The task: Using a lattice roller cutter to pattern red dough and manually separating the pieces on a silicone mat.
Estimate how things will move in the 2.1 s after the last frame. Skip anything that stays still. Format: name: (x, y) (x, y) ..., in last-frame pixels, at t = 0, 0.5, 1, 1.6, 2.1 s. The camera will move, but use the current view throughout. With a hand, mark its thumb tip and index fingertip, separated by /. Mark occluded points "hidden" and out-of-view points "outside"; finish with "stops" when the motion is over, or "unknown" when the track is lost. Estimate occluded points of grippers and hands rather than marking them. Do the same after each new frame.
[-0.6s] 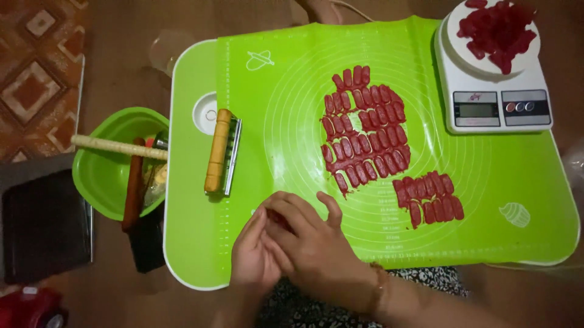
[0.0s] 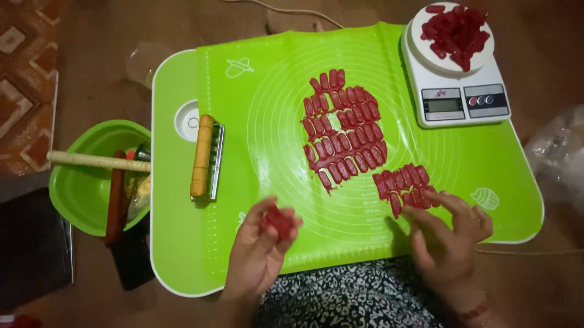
small lump of red dough: (279, 222) (281, 210) (280, 215) (284, 218) (285, 218)
left hand: (271, 226)/(272, 198) (254, 207)/(282, 190) (263, 213)/(283, 194) (268, 215)/(287, 197) (269, 216)/(288, 198)
right hand: (415, 225)/(405, 209) (335, 215)/(337, 194) (330, 214)/(329, 193) (331, 220)/(315, 193) (332, 214)/(316, 188)

